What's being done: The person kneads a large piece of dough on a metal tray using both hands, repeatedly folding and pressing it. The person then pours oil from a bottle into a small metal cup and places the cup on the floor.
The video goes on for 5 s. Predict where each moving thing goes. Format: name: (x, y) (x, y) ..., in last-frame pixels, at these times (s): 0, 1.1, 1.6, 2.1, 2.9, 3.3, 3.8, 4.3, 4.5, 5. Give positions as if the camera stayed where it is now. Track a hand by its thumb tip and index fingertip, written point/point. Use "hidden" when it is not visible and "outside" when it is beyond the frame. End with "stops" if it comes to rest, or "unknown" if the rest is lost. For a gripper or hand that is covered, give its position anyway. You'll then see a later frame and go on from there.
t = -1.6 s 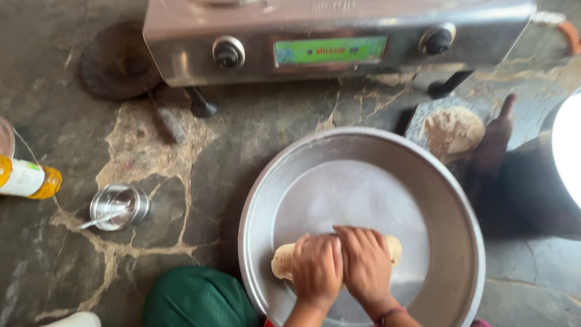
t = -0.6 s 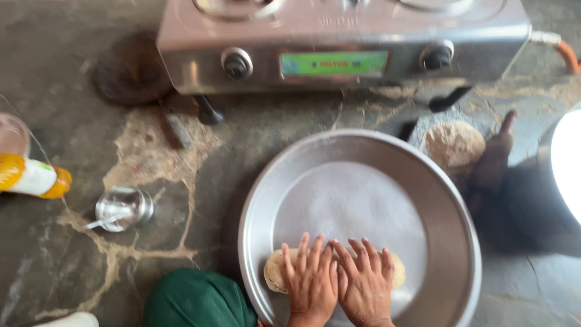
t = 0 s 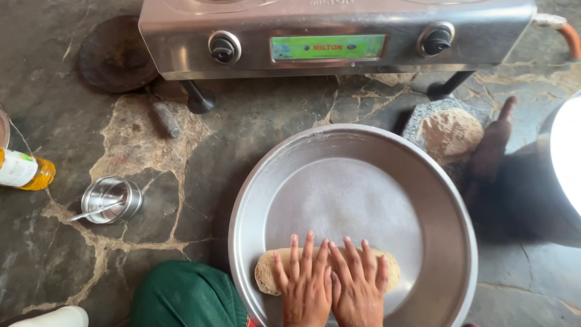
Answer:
large lump of dough: (327, 272) (331, 310) (334, 205) (334, 215) (333, 198) (336, 220) (340, 187) (341, 216) (340, 190) (343, 222)
left hand: (329, 269)/(323, 241) (294, 279)/(300, 261) (303, 191)/(299, 175) (301, 195)/(305, 180) (326, 168)/(314, 152) (335, 232)/(333, 203) (338, 141)/(325, 119) (346, 237)/(346, 208) (345, 178)/(341, 158) (348, 241)/(347, 216)
right hand: (332, 271)/(334, 242) (361, 296)/(362, 270) (363, 206)/(362, 185) (366, 203)/(365, 185) (356, 166)/(359, 152) (357, 219)/(355, 194) (353, 134)/(360, 109) (351, 228)/(353, 201) (350, 173)/(349, 155) (355, 240)/(357, 215)

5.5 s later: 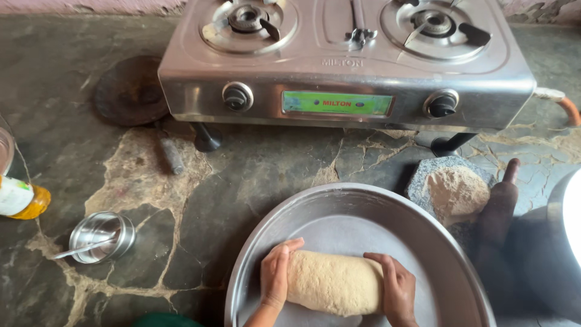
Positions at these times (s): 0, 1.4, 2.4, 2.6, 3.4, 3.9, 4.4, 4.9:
large lump of dough: (333, 282) (343, 224) (349, 231) (348, 231) (323, 192) (299, 178) (298, 166) (296, 161)
large round metal tray: (360, 277) (360, 277) (368, 261) (368, 275) (337, 264) (327, 226) (322, 203) (325, 182)
left hand: (286, 246)/(302, 242) (348, 221)/(345, 197) (276, 223)/(266, 226) (275, 229)/(264, 227) (244, 262)/(216, 252) outside/(322, 313) outside/(328, 320) (360, 273)/(365, 225)
right hand: (384, 255)/(368, 256) (351, 217)/(352, 198) (334, 220)/(336, 226) (329, 227)/(334, 233) (452, 296)/(454, 291) outside/(324, 307) outside (385, 259)/(367, 224)

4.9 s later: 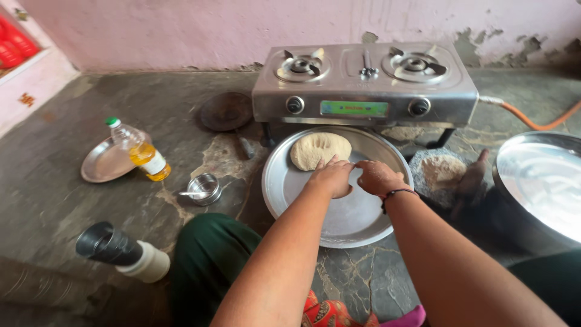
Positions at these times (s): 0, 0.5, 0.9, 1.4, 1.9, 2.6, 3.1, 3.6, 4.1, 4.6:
small steel cup: (204, 189) (204, 189) (204, 189) (204, 189) (204, 189) (204, 189) (195, 185) (207, 193) (206, 192) (204, 210)
small steel spoon: (192, 193) (192, 193) (192, 193) (192, 193) (192, 193) (192, 193) (191, 183) (191, 174) (190, 164) (198, 173)
left hand: (349, 189)/(353, 164) (321, 186)/(320, 157) (318, 171)/(319, 145) (341, 139)/(347, 118) (244, 114)/(261, 99) (178, 169)/(184, 157) (202, 193)/(205, 188) (205, 196)/(208, 194) (186, 179)/(189, 179) (194, 185)/(195, 186)
right hand: (364, 181)/(355, 166) (323, 178)/(325, 159) (319, 169)/(323, 146) (363, 141)/(359, 126) (283, 135)/(269, 107) (215, 164)/(199, 152) (216, 190)/(203, 185) (226, 191)/(219, 198) (225, 191)/(217, 193) (204, 201)/(208, 206)

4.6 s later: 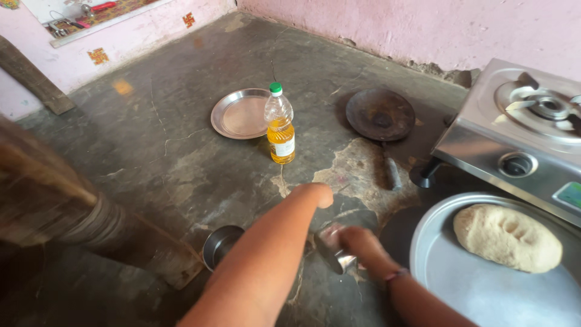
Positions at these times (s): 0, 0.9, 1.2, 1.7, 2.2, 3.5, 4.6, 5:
small steel cup: (337, 247) (367, 280) (367, 287) (375, 271) (357, 264) (355, 257) stops
small steel spoon: (340, 190) (337, 226) (336, 245) (326, 242) (339, 278) (346, 257) stops
oil bottle with green cap: (280, 125) (280, 125) (280, 125) (280, 125) (280, 125) (280, 125) (313, 137) (337, 170)
left hand: (329, 201)/(325, 200) (340, 243)/(356, 249) (343, 254)/(361, 248) (326, 249)/(322, 250) (342, 278)/(339, 274) (346, 148)/(341, 140) (353, 115)/(343, 114) (363, 147)/(357, 144)
right hand: (340, 234)/(339, 240) (345, 289)/(352, 262) (339, 314)/(345, 282) (375, 260)/(373, 265) (376, 282)/(366, 272) (357, 168)/(352, 162) (351, 165)/(347, 158) (345, 182)/(356, 164)

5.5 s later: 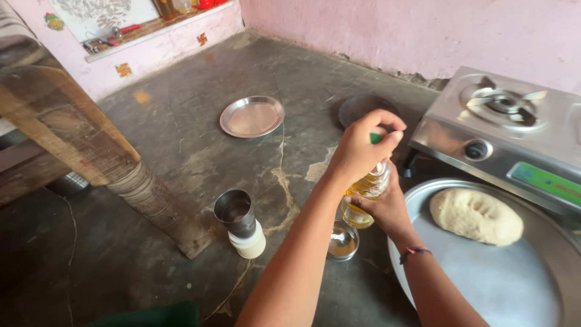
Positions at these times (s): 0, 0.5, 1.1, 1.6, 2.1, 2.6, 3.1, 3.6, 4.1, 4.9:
oil bottle with green cap: (366, 185) (359, 262) (345, 268) (331, 266) stops
tall steel tumbler: (236, 213) (236, 213) (236, 213) (236, 213) (241, 208) (389, 189) outside outside outside outside
left hand: (398, 135)/(397, 127) (378, 200)/(370, 197) (377, 240)/(378, 232) (223, 188)/(206, 185) (224, 203)/(224, 204) (364, 171)/(359, 171) (549, 263)/(541, 264) outside outside outside
right hand: (349, 198)/(374, 159) (341, 268)/(376, 237) (333, 283)/(351, 237) (354, 201)/(352, 180) (290, 210)/(275, 192) (398, 219)/(388, 180) outside outside outside outside

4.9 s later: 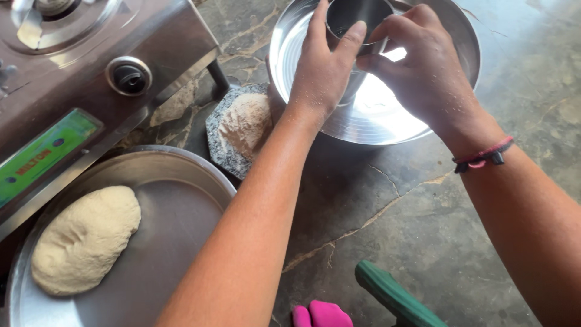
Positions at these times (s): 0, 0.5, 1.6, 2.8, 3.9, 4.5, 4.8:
tall steel tumbler: (352, 41) (353, 47) (286, 133) hidden hidden hidden hidden
left hand: (360, 28)/outside (323, 20)/outside (102, 246)/(124, 205) outside outside outside outside
right hand: (361, 61)/(374, 46) (385, 51)/(380, 17) (141, 274)/(138, 282) outside outside outside outside

